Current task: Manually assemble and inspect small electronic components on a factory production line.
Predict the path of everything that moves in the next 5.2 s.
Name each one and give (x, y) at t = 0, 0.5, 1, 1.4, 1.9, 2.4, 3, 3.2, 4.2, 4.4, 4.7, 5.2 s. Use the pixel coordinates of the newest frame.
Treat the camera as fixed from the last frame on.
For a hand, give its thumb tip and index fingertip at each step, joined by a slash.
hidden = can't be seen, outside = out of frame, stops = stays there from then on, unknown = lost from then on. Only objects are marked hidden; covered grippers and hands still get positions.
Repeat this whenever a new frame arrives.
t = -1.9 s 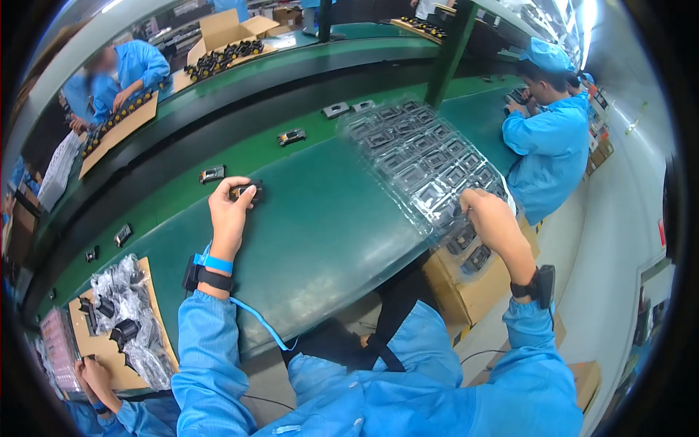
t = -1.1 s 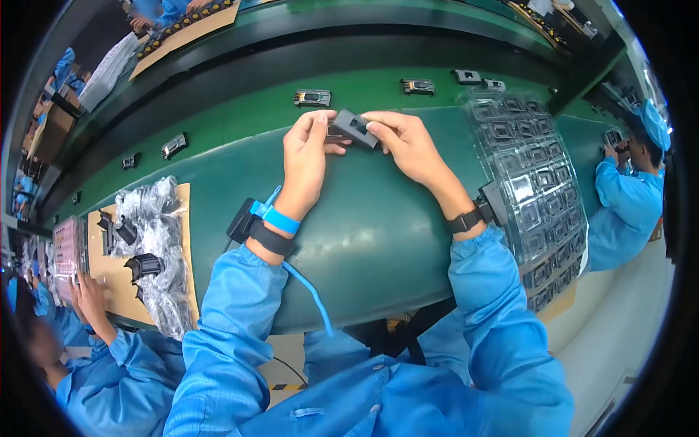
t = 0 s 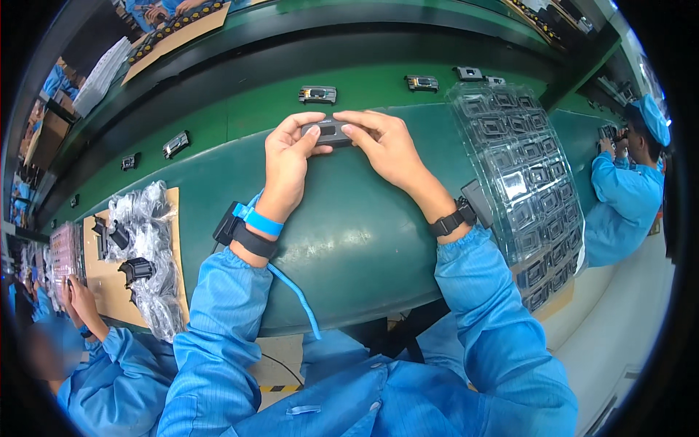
black electronic module: (327, 138) (350, 127) hidden hidden hidden hidden hidden hidden hidden hidden hidden hidden
gray plastic cover: (328, 131) (357, 115) (390, 66) stops
black electronic module: (422, 83) (422, 83) (418, 78) (416, 75) (414, 72) (402, 68) (326, 128) (323, 135) (356, 153) (358, 154) (354, 151) (337, 152)
left hand: (317, 125)/(324, 115) (321, 126)/(315, 107) (332, 130)/(334, 124) (328, 134)/(331, 128) (326, 132)/(331, 128) (324, 132)/(329, 127) (313, 120)/(317, 113) (320, 125)/(320, 116) (332, 137)/(328, 121) (333, 135)/(329, 119) (336, 138)/(332, 124) (339, 140)/(335, 126)
right hand: (347, 128)/(340, 117) (367, 106)/(364, 93) (405, 72)/(408, 53) (413, 81)/(417, 67) (405, 73)/(416, 55) (389, 76)/(407, 56) (346, 125)/(341, 105) (347, 127)/(339, 114) (424, 249)/(422, 233) (521, 259)/(521, 250) (538, 295)/(534, 279) (545, 283)/(540, 269)

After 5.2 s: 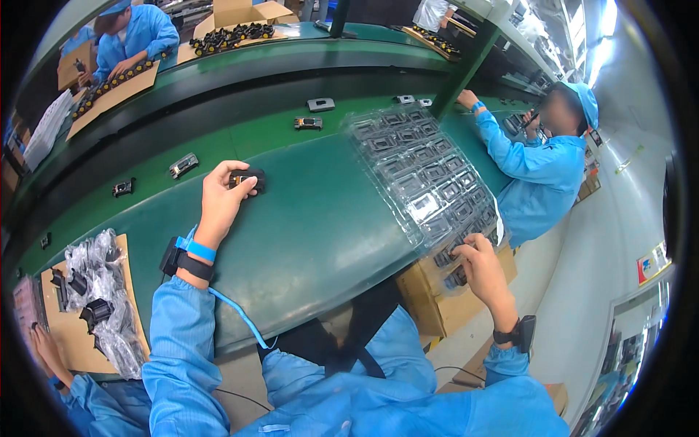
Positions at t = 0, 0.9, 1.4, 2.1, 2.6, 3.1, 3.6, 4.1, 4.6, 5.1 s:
black electronic module: (247, 181) (242, 177) (251, 184) (250, 180) (277, 132) hidden hidden hidden hidden hidden
gray plastic cover: (450, 253) (257, 159) (254, 179) (250, 175) (279, 126) (309, 119) stops
black electronic module: (308, 122) (308, 122) (308, 122) (308, 122) (308, 122) (305, 104) (302, 89) (259, 144) (248, 150) (238, 151)
left hand: (253, 180)/(248, 169) (248, 176)/(244, 167) (228, 164)/(244, 168) (237, 170)/(243, 162) (234, 166)/(234, 155) (238, 172)/(241, 164) (236, 171)/(239, 165) (246, 174)/(246, 165) (229, 173)/(228, 164) (236, 174)/(233, 165)
right hand: (469, 260)/(459, 250) (273, 169)/(271, 153) (261, 170)/(257, 166) (262, 172)/(256, 162) (288, 125)/(286, 117) (328, 104)/(331, 93) (316, 104)/(329, 88) (245, 173)/(254, 157) (252, 168)/(245, 159) (248, 170)/(245, 163)

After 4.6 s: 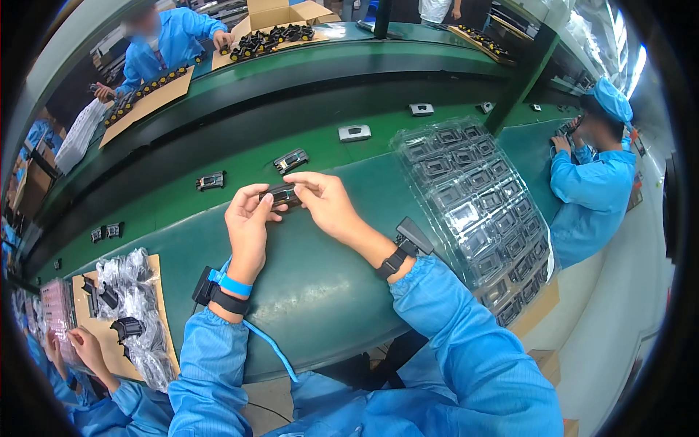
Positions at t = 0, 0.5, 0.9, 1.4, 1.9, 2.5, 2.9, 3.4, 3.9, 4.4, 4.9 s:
black electronic module: (284, 196) (272, 198) (271, 204) (290, 223) (300, 226) (255, 238) (245, 242) (230, 232) (232, 228) (235, 213) hidden
gray plastic cover: hidden hidden hidden hidden hidden (531, 227) (374, 173) (337, 175) (314, 176) (333, 168) (361, 116)
left hand: (270, 195)/(268, 185) (277, 197)/(274, 186) (285, 197)/(277, 185) (274, 196)/(266, 183) (278, 192)/(271, 181) (290, 195)/(282, 181) (274, 185)/(277, 182) (285, 188)/(289, 181) (280, 187)/(282, 180) (278, 187)/(275, 174) (280, 189)/(281, 179)
right hand: (295, 189)/(287, 179) (290, 193)/(287, 183) (288, 194)/(285, 184) (340, 306)/(334, 282) (528, 256)/(520, 243) (530, 248)/(532, 240) (368, 196)/(368, 187) (300, 184)/(296, 178) (301, 199)/(289, 179) (310, 178)/(304, 166) (348, 121)/(347, 101)

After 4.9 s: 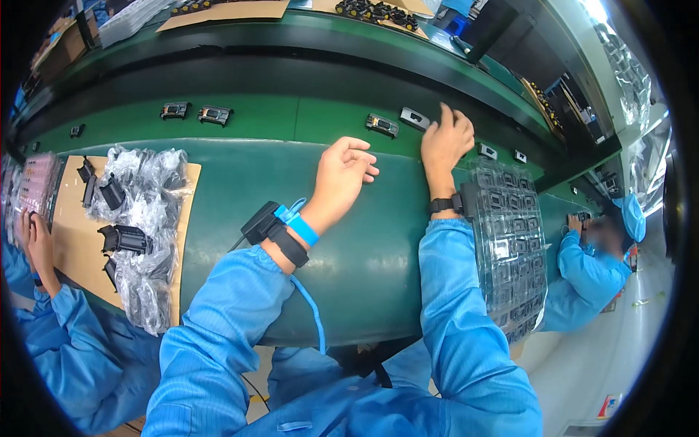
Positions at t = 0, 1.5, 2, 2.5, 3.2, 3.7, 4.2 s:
black electronic module: hidden (419, 176) (395, 183) (396, 185) (396, 179) (394, 185) (388, 183)
left hand: (368, 157)/(369, 147) (395, 191)/(393, 164) (378, 168)/(377, 144) (379, 168)/(380, 151) (376, 172)/(378, 158) (379, 181)/(378, 164) (385, 180)/(384, 165)
right hand: (435, 125)/(444, 109) (421, 170)/(433, 153) (396, 180)/(399, 155) (396, 179)/(392, 164) (391, 177)/(389, 163) (408, 186)/(405, 174) (499, 216)/(492, 205)

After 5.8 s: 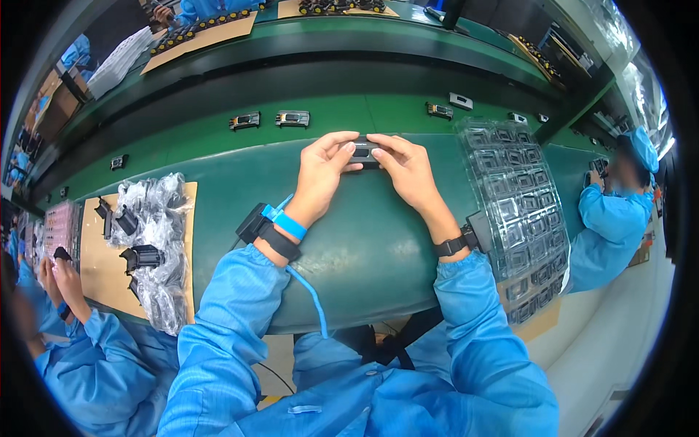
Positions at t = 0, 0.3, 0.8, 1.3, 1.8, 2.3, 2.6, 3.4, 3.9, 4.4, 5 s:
black electronic module: (364, 161) (363, 145) hidden hidden hidden hidden hidden hidden hidden hidden hidden
gray plastic cover: (364, 151) (365, 135) (461, 110) stops
black electronic module: (439, 110) (439, 110) (438, 101) (375, 131) (369, 139) (376, 140) (376, 143) (383, 166) (362, 170) (351, 169) (350, 167)
gray plastic cover: hidden hidden hidden hidden hidden hidden hidden hidden (518, 143) (371, 141) (360, 152)
left hand: (353, 145)/(358, 134) (350, 141)/(347, 125) (352, 144)/(354, 140) (349, 144)/(345, 130) (350, 150)/(345, 130) (350, 148)/(349, 134) (354, 150)/(352, 135) (356, 156)/(350, 138) (361, 160)/(356, 142) (343, 132)/(356, 136) (351, 143)/(356, 134)
right hand: (373, 152)/(369, 139) (380, 131)/(378, 120) (445, 111)/(435, 95) (382, 140)/(379, 118) (367, 153)/(361, 138) (365, 150)/(360, 137) (364, 153)/(361, 140) (516, 166)/(509, 157) (520, 159)/(521, 149) (377, 141)/(370, 130) (366, 163)/(364, 140)

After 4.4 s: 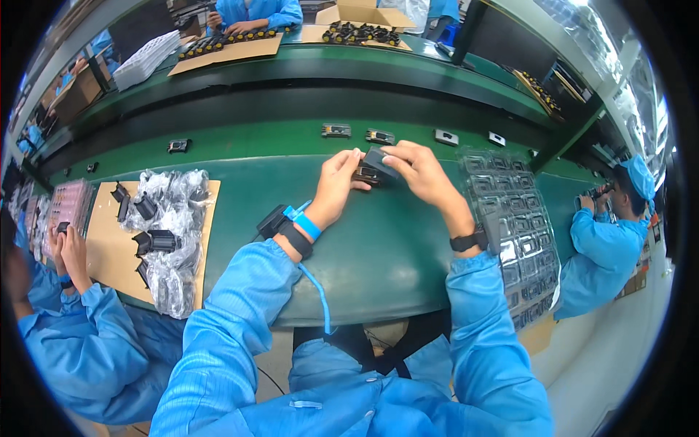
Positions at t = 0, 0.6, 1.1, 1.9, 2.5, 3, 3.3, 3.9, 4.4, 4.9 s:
gray plastic cover: (381, 162) (370, 171) (369, 169) (434, 128) stops
black electronic module: (380, 137) (380, 137) (380, 137) (399, 132) (375, 168) (384, 166) (387, 167) (401, 175) (383, 180) (376, 180)
gray plastic cover: hidden hidden hidden hidden hidden hidden hidden hidden (517, 197) (373, 174)
left hand: (357, 153)/(367, 157) (363, 163)/(368, 156) (363, 164)/(368, 156) (367, 164)/(363, 152) (365, 164)/(368, 157) (364, 167)/(368, 157) (366, 168)/(368, 156) (372, 173)/(369, 159) (371, 174)/(368, 161) (362, 156)/(371, 159)
right hand: (386, 162)/(381, 152) (375, 182)/(375, 161) (380, 179)/(375, 157) (392, 138)/(411, 126) (376, 171)/(373, 157) (378, 169)/(377, 157) (375, 168)/(375, 157) (524, 203)/(519, 195) (520, 206)/(518, 196) (380, 176)/(374, 164)

